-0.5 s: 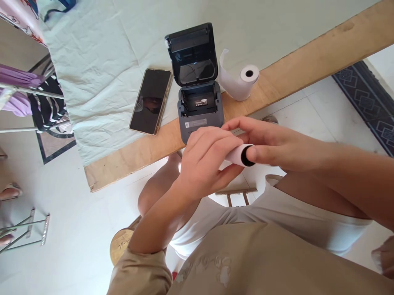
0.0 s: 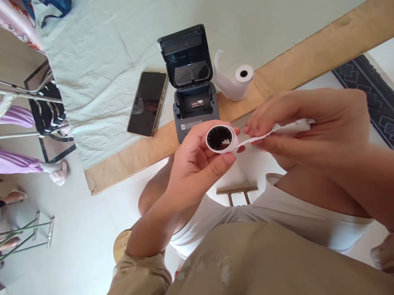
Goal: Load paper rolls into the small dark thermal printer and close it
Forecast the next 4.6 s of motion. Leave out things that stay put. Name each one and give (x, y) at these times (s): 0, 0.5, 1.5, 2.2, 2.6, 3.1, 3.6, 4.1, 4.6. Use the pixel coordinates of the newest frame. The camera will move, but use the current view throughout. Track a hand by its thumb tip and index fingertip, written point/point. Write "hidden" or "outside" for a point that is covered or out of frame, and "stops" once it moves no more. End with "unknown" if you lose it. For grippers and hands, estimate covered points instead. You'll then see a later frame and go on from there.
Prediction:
white paper roll with wide black core: (222, 140) (228, 165) (242, 174) (238, 160) (239, 139) (245, 145) (241, 143) (241, 146) (225, 154)
left hand: (235, 158)/(228, 131) (231, 167)/(240, 140) (252, 180)/(239, 131) (247, 157)/(238, 150) (253, 159)/(234, 138) (231, 154)/(213, 173) (227, 154)/(213, 174) (224, 159)/(209, 177) (257, 158)/(223, 170)
right hand: (241, 142)/(257, 144) (233, 145)/(240, 110) (233, 182)/(229, 175) (241, 164)/(252, 148) (242, 152)/(249, 138) (234, 161)/(234, 147) (238, 157)/(219, 141) (240, 151)/(224, 140) (235, 154)/(218, 156)

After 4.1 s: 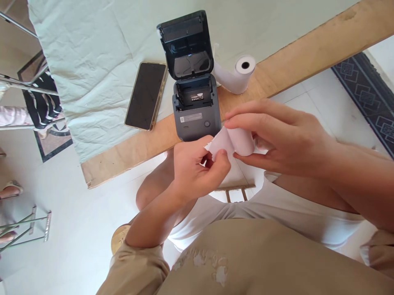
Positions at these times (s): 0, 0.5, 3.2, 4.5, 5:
small dark thermal printer: (194, 85) (194, 85) (209, 108) (231, 112) (234, 112)
white paper roll with wide black core: (240, 139) (224, 147) (281, 83) (240, 102) (235, 113)
left hand: (222, 153)/(207, 170) (256, 151)/(222, 163) (197, 100)/(204, 107) (218, 107)/(213, 90) (224, 106)/(219, 89)
right hand: (239, 145)/(223, 133) (234, 147)/(217, 148) (306, 86)/(250, 76) (241, 109)/(239, 99) (238, 115)/(228, 107)

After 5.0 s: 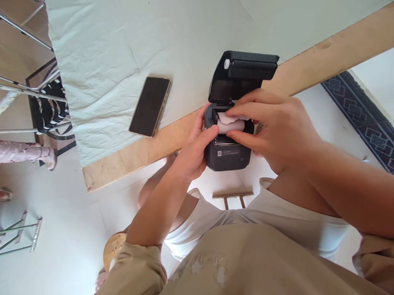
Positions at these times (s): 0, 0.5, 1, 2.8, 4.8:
small dark thermal printer: (230, 123) (224, 115) (232, 121) (217, 128) (183, 97)
white paper roll with wide black core: (231, 124) (225, 133) (234, 139) (214, 153) (284, 50)
left hand: (220, 119)/(217, 102) (221, 126)/(216, 109) (236, 149)/(214, 102) (193, 108)/(200, 116) (150, 92)/(179, 83)
right hand: (233, 126)/(224, 118) (228, 157)/(232, 163) (293, 92)/(268, 48) (232, 142)/(231, 102) (261, 76)/(264, 57)

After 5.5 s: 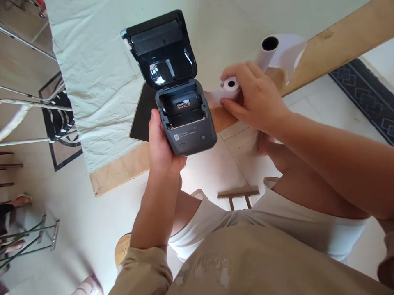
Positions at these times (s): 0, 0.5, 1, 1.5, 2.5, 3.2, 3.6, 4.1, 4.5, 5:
small dark thermal printer: (180, 100) (179, 100) (180, 102) (202, 108) (221, 114) (225, 126) (212, 125) (216, 125) (220, 123) (228, 119)
white paper roll with narrow core: (230, 89) (249, 119) (249, 110) (269, 88) (223, 136) (227, 141) (214, 157) (217, 152) (219, 130) (228, 135)
left hand: (148, 100)/(178, 89) (148, 104)/(183, 94) (143, 101)/(176, 89) (181, 110)/(199, 106) (216, 131)/(212, 113) (226, 155)/(210, 107) (200, 126)/(204, 101) (181, 106)/(206, 111) (200, 110)/(213, 112) (216, 119)/(217, 109)
right hand: (225, 103)/(215, 85) (240, 103)/(238, 102) (234, 119)/(246, 92) (250, 108)/(255, 50) (236, 136)/(236, 147) (254, 123)/(246, 82) (221, 136)/(220, 95) (224, 128)/(223, 91) (252, 102)/(275, 98) (233, 134)/(230, 126)

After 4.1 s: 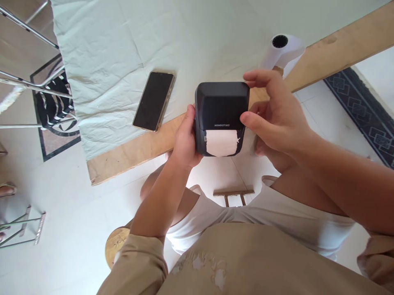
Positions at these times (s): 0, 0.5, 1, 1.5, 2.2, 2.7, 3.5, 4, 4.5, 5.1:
small dark thermal printer: (222, 116) (228, 112) (234, 110) (214, 100) (187, 86) (190, 87) (233, 109) (222, 102) (227, 119) (220, 119)
white paper roll with wide black core: (276, 51) (276, 51) (276, 51) (276, 51) (276, 51) (309, 29) (245, 103) (224, 120) (231, 141) (221, 145)
white paper roll with narrow core: (222, 142) (226, 120) (232, 127) (277, 69) (239, 75) stops
left hand: (191, 93)/(212, 103) (210, 98)/(220, 103) (225, 107)/(223, 101) unknown
right hand: (230, 119)/(231, 83) (266, 86)/(283, 89) (236, 127)/(235, 119) (253, 77)/(263, 73) (262, 65)/(274, 25) (293, 47)/(304, 33) (253, 110)/(247, 115) (227, 142)/(234, 146) (259, 106)/(254, 69) (225, 130)/(222, 87)

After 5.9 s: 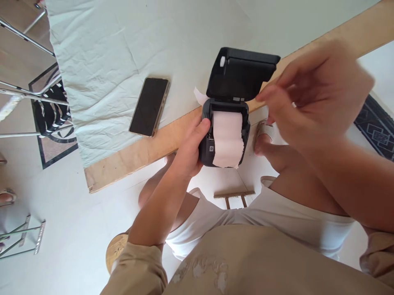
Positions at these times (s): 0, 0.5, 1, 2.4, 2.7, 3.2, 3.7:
small dark thermal printer: (227, 115) (229, 115) (188, 98) (180, 95) (185, 96) (201, 104) (219, 112)
white paper roll with wide black core: (227, 129) (230, 135) (290, 53) (277, 52) stops
white paper roll with narrow core: (232, 80) (232, 80) (232, 80) (245, 107) (257, 106) (257, 103) hidden
left hand: (211, 112)/(221, 116) (220, 121)/(223, 114) (159, 94)/(188, 99) (144, 92)/(178, 89) (145, 91)/(182, 91) unknown
right hand: (254, 90)/(262, 95) (235, 130)/(237, 131) (283, 44)/(276, 65) (239, 109)/(236, 87) (241, 101)/(237, 94) (243, 103)/(241, 85) unknown

